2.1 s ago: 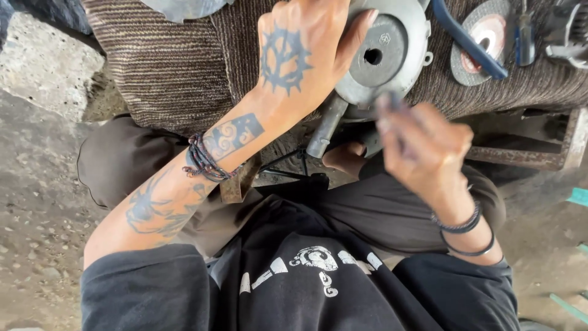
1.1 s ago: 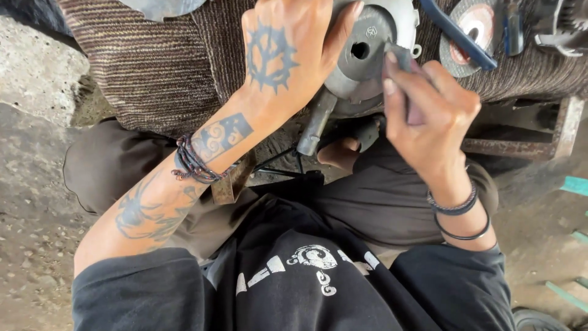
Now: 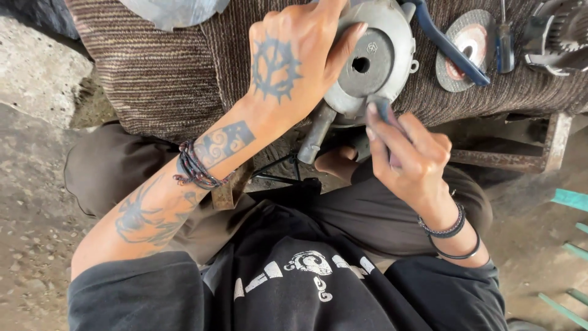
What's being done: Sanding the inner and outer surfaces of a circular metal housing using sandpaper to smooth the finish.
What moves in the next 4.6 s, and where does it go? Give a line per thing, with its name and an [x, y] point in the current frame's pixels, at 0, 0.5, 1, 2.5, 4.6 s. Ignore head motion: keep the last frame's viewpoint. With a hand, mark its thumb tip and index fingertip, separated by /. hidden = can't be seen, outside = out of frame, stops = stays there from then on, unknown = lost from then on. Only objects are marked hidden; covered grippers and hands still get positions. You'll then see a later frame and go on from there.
folded reddish sandpaper sheet: [389, 124] [479, 101] [418, 107] [398, 112] [415, 98]
left hand: [361, 25]/[336, 9] [350, 29]/[309, 30] [367, 25]/[326, 22] [367, 28]/[342, 27] [381, 36]/outside
right hand: [384, 114]/[381, 115] [466, 77]/[461, 57] [400, 99]/[397, 90] [378, 109]/[378, 112] [397, 93]/[397, 91]

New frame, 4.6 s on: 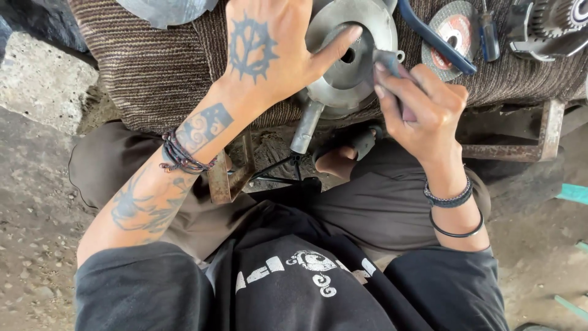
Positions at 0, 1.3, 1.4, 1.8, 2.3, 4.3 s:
notched metal clutch ring plate: [347, 55] [344, 56] [344, 54] [345, 47] [355, 13] [358, 79]
folded reddish sandpaper sheet: [399, 85] [370, 105] [357, 113] [421, 79] [565, 56] outside
left hand: [360, 26]/outside [347, 15]/[322, 16] [346, 12]/[308, 32] [351, 11]/[305, 32] outside/[313, 9] [386, 83]/outside
right hand: [380, 81]/[381, 80] [353, 103]/[356, 100] [343, 111]/[342, 106] [412, 69]/[403, 65] outside outside

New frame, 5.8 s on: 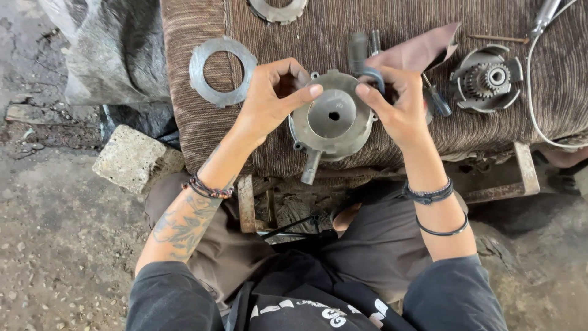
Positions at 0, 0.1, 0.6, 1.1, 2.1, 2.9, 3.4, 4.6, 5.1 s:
notched metal clutch ring plate: [333, 114] [331, 113] [335, 115] [320, 94] [286, 79] [329, 83] [305, 88] [330, 105] [333, 103]
blue-handled wire brush: [372, 74] [381, 70] [373, 58] [367, 89] [325, 151] [386, 94] [392, 83] [365, 113] [347, 133]
left hand: [323, 90]/[308, 93] [310, 80]/[313, 88] [304, 98]/[354, 92] [306, 105]/[340, 51] [272, 101]/[301, 44] [268, 81]/[308, 32] [255, 57]/[320, 61] [316, 94]/[357, 76] [317, 88]/[356, 78]
right hand: [358, 88]/[358, 95] [359, 82]/[358, 94] [370, 67]/[370, 46] [375, 93]/[375, 65] [321, 148]/[316, 139] [368, 93]/[372, 106] [385, 77]/[373, 65] [346, 116]/[349, 97] [333, 127]/[332, 121]

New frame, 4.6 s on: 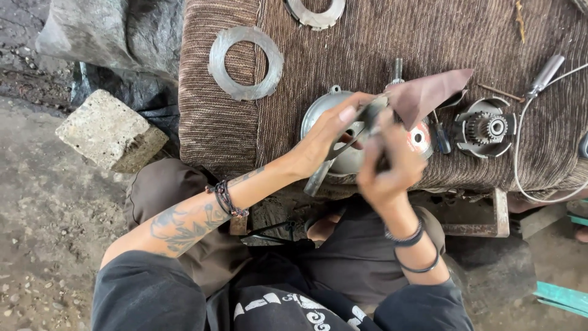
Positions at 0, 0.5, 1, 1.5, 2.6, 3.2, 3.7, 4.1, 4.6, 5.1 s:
notched metal clutch ring plate: [356, 126] [356, 123] [360, 126] [353, 133] [331, 96] [341, 105] [336, 101] [348, 109] [343, 118] [347, 122]
blue-handled wire brush: [379, 138] [357, 154] [357, 149] [372, 140] [352, 151] [384, 121] [390, 121] [391, 125] [390, 119] [399, 140]
left hand: [350, 113]/[385, 102] [347, 105]/[382, 103] [352, 110]/[381, 111] [352, 109]/[381, 108] [305, 75]/[362, 52] [306, 73]/[353, 71] [299, 67]/[352, 74] [336, 84]/[379, 72] [332, 90]/[367, 79] [329, 93]/[380, 77]
right hand: [371, 140]/[375, 122] [356, 149]/[354, 142] [361, 147]/[361, 134] [360, 146]/[362, 131] [347, 152]/[342, 142] [383, 128]/[394, 106] [384, 124]/[386, 103] [388, 130]/[387, 127] [394, 121]/[389, 121] [380, 136]/[387, 142]

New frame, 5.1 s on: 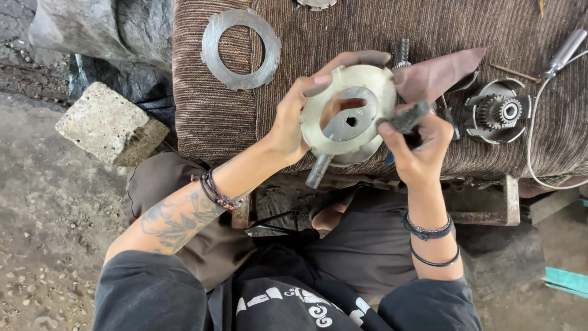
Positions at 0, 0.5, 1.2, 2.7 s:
notched metal clutch ring plate: [348, 110] [385, 119] [386, 118] [377, 109]
blue-handled wire brush: [406, 127] [441, 114] [411, 102] [431, 108]
left hand: [328, 79]/[384, 59] [360, 112]/[416, 91] [374, 157]/[396, 89] [374, 159]/[394, 66]
right hand: [385, 124]/[393, 130] [425, 116]/[446, 84] [409, 115]/[412, 112] [432, 112]/[422, 86]

